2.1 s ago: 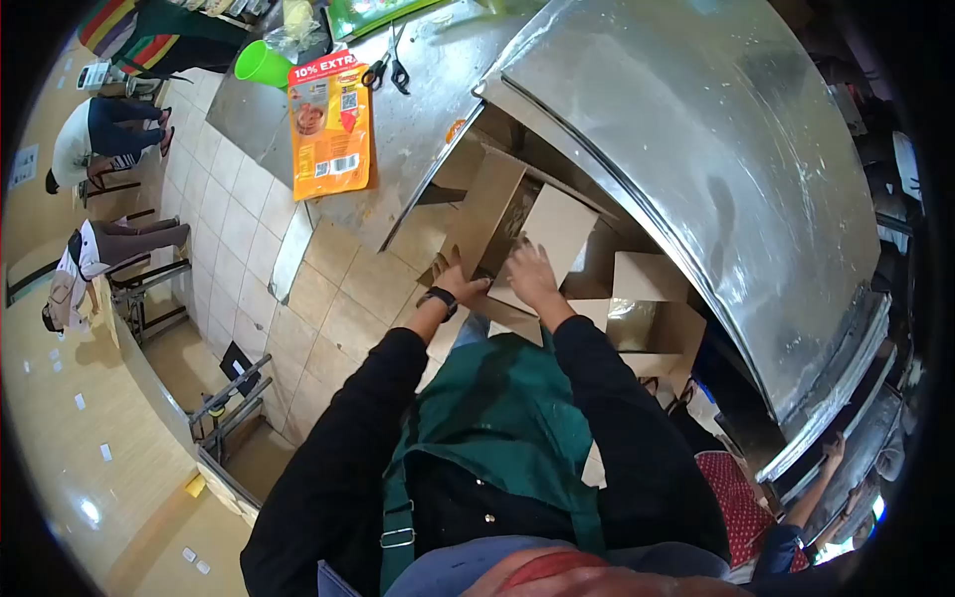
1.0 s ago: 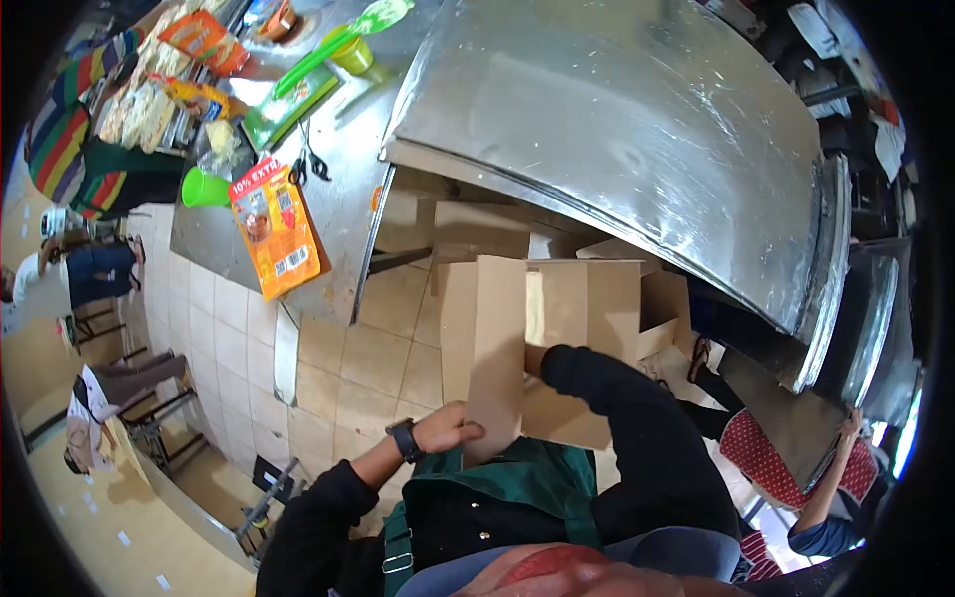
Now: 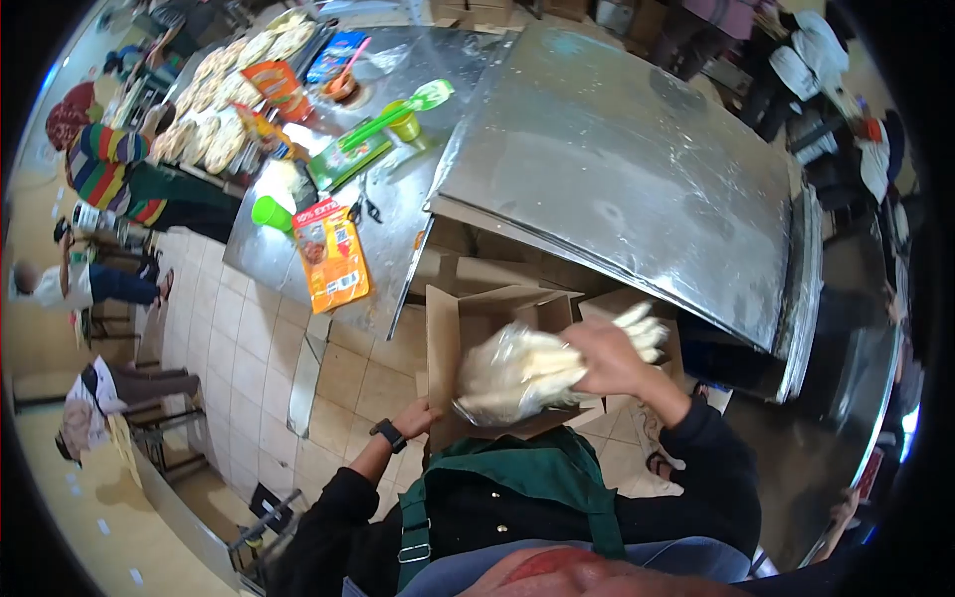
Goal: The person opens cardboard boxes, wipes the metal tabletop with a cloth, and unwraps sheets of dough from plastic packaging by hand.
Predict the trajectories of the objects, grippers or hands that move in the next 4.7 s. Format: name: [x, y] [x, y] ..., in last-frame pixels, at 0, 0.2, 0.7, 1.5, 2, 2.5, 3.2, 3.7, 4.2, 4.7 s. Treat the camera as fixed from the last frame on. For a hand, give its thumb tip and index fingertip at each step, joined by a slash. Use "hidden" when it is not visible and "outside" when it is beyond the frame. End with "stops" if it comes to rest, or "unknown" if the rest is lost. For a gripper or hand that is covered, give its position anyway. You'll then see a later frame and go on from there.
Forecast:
open cardboard box: [500, 355] [481, 367] [464, 393] [476, 397] [544, 383] [627, 407] [664, 463] [715, 508] [817, 433] [838, 398]
stack of plastic-wrapped dough sheets: [545, 366] [574, 277] [572, 189] stops
left hand: [441, 415]/[445, 414] [441, 423]/[443, 416] [430, 468]/[432, 460] [422, 456]/[425, 459] [502, 439]/[500, 442] [597, 434]/[591, 434] [644, 393]/[638, 389] [621, 360]/[617, 368] [631, 444]/[622, 450] [644, 426]/[635, 427]
right hand: [573, 379]/[568, 349] [642, 284]/[653, 242] [630, 199]/[629, 201] [542, 437]/[572, 427] [592, 453]/[607, 437] [630, 479]/[642, 472] [631, 528]/[639, 534] [695, 543]/[695, 549] [825, 465]/[825, 471] [756, 438]/[757, 431]

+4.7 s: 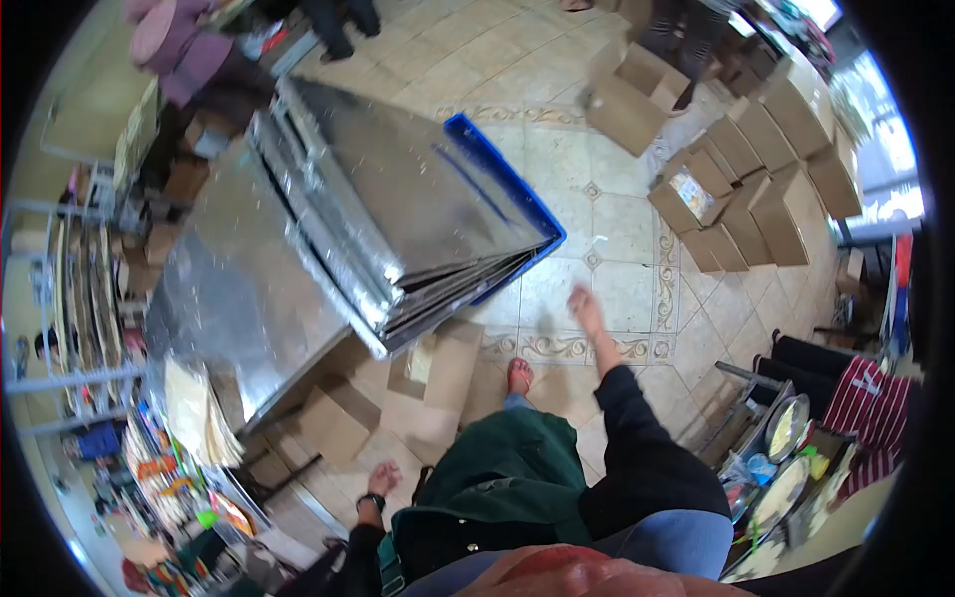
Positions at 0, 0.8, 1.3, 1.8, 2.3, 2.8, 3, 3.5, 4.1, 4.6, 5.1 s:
open cardboard box: [427, 376] [425, 368] [430, 370] [420, 406] [340, 454] [336, 475] [339, 479] [326, 482] [404, 441] [616, 430] [722, 336]
plastic pack of dough sheets: [418, 363] [418, 363] [418, 363] [453, 399] [428, 414] [401, 430] [364, 440] [197, 406] [187, 411] stops
left hand: [387, 461]/[394, 460] [390, 408]/[372, 407] [393, 399]/[391, 403] [408, 447]/[411, 443] [363, 523]/[368, 523] [346, 527]/[350, 520] [352, 523]/[354, 517] [351, 518]/[352, 513] [422, 486]/[432, 482] [530, 441]/[537, 448] [444, 389]/[454, 387]
right hand: [573, 297]/[570, 286] [504, 480]/[497, 470] [499, 483]/[492, 473] [417, 414]/[405, 407] [403, 441]/[394, 441] [362, 463]/[360, 464] [333, 479]/[327, 479] [187, 436]/[189, 420] [461, 520]/[443, 497] [623, 470]/[619, 453] [740, 348]/[741, 330]

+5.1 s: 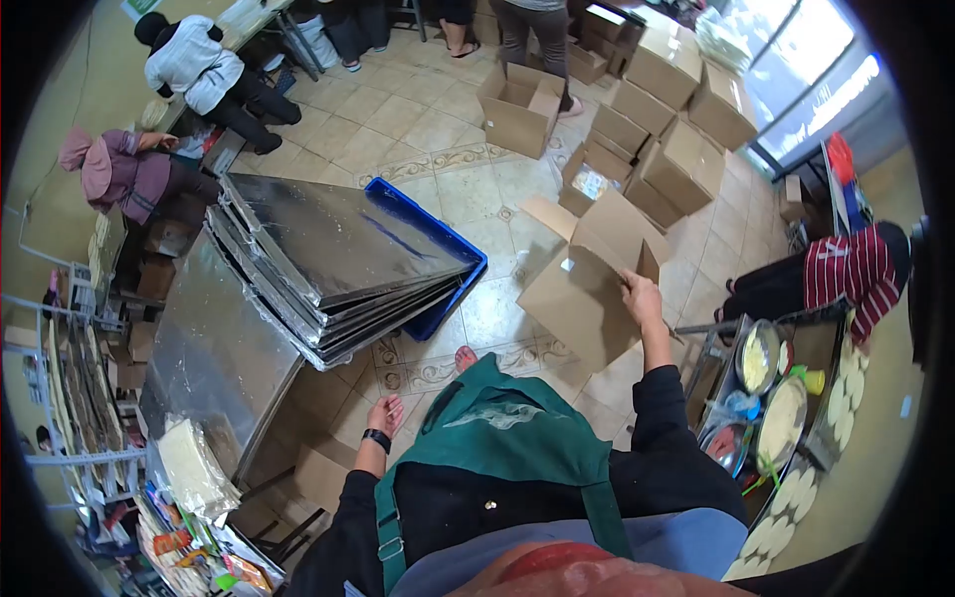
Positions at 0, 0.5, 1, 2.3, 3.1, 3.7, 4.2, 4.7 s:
open cardboard box: [592, 279] [493, 112] [484, 164] hidden hidden hidden hidden hidden
left hand: [385, 396]/[395, 395] [403, 364]/[406, 361] [496, 282]/[494, 277] [620, 351]/[615, 357] [678, 500]/[678, 493] [620, 575]/[622, 568] outside outside
right hand: [623, 286]/[617, 270] [539, 108]/[523, 103] [508, 207]/[502, 211] [590, 329]/[584, 334] [562, 500]/[552, 500] outside [469, 588]/[469, 585] outside

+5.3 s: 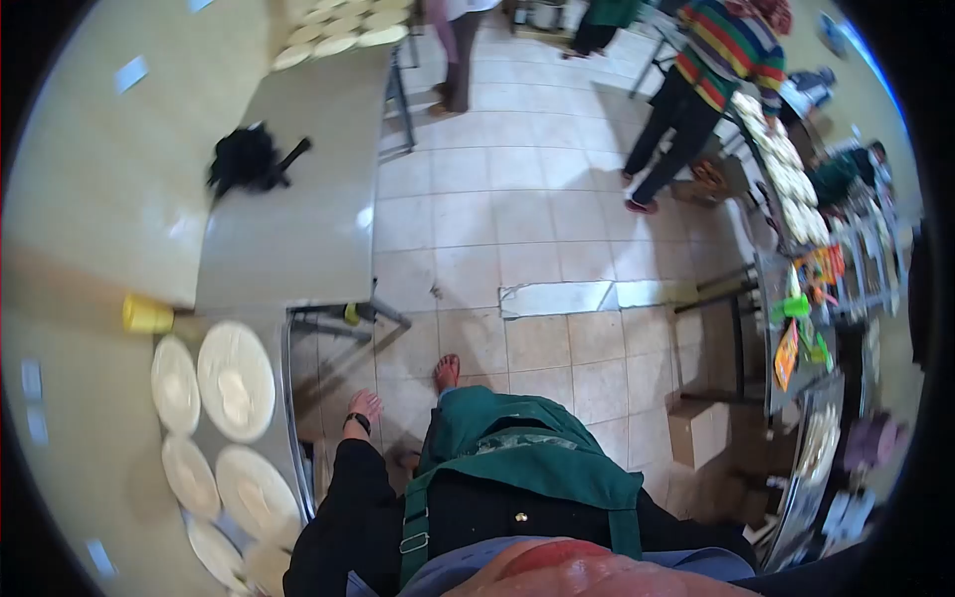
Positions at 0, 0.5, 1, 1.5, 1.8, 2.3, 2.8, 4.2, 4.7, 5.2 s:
yellow and grey cloth: [352, 313] [381, 327] [418, 344] [458, 362] [603, 362] [728, 539] [699, 580] [818, 485] [828, 475] [829, 481]
left hand: [366, 388]/[367, 388] [340, 322]/[345, 332] [352, 316]/[352, 324] [433, 329]/[427, 324] [591, 375]/[591, 368] [715, 536]/[713, 535] [788, 497]/[785, 499] [831, 459]/[837, 449] stops
right hand: [619, 481]/[618, 487] [567, 477]/[563, 484] [534, 496]/[529, 502] [522, 542]/[513, 544] [626, 525]/[625, 520] [715, 535]/[716, 530] [692, 584]/[687, 588] [811, 481]/[812, 476] [820, 478]/[825, 473] [821, 478]/[825, 478]

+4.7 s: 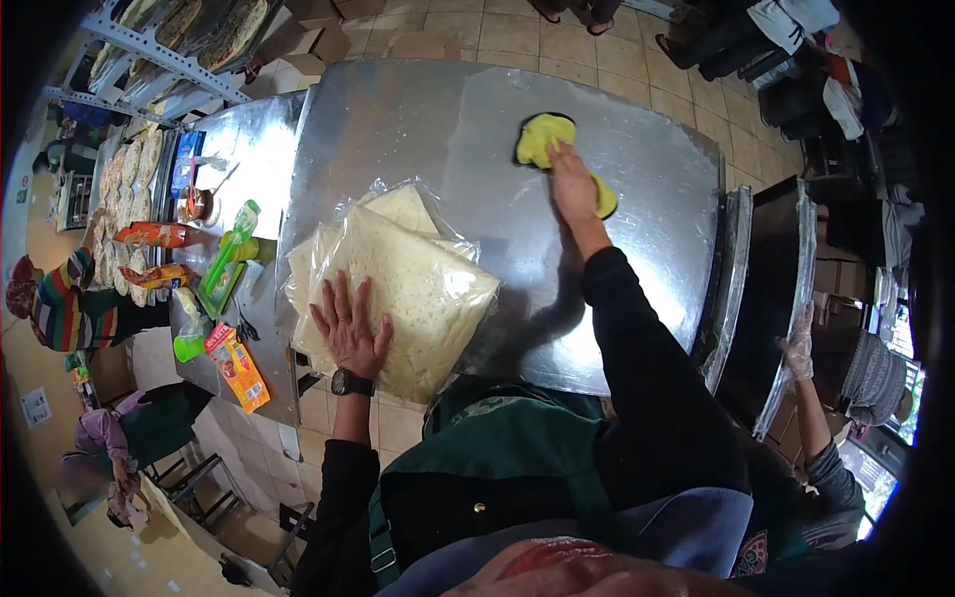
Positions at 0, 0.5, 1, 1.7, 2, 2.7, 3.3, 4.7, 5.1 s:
yellow and grey cloth: [560, 157] [579, 164] [541, 157] [349, 172] [456, 82] [453, 141] [610, 182] [684, 373] [527, 251]
left hand: [386, 318]/[365, 282] [387, 313]/[366, 278] [388, 314]/[366, 279] [383, 312]/[361, 280] [382, 306]/[359, 275] [388, 306]/[364, 272] [388, 309]/[363, 273] [288, 313]/[280, 300] [291, 313]/[287, 304]
right hand: [561, 174]/[556, 147] [550, 191]/[570, 159] [538, 192]/[533, 160] [362, 201]/[340, 185] [446, 107]/[450, 81] [442, 175]/[436, 149] [577, 208]/[580, 186] [665, 367]/[679, 358] [517, 279]/[517, 252]

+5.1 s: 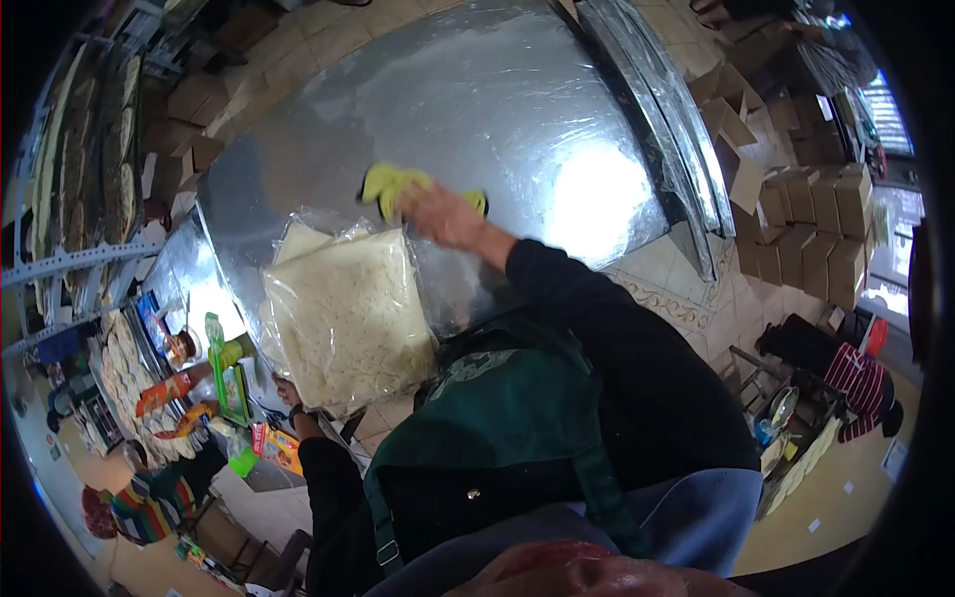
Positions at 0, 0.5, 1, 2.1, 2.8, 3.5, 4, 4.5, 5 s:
yellow and grey cloth: [410, 194] [616, 88] [550, 162] [516, 51] [578, 142] [482, 410] [375, 462] [277, 447] [277, 447]
left hand: [293, 378]/[286, 373] [310, 412]/[307, 405] [293, 383]/[275, 375] [297, 374]/[274, 374] [345, 428]/[335, 434] [499, 415]/[476, 401] [377, 491]/[364, 488] [308, 436]/[300, 426] [309, 397]/[295, 385]
right hand: [420, 223]/[402, 201] [615, 105]/[617, 103] [554, 205]/[550, 170] [494, 72]/[513, 46] [583, 184]/[583, 151] [484, 419]/[477, 419] [410, 457]/[390, 464] [397, 395]/[361, 377] [497, 260]/[518, 257]

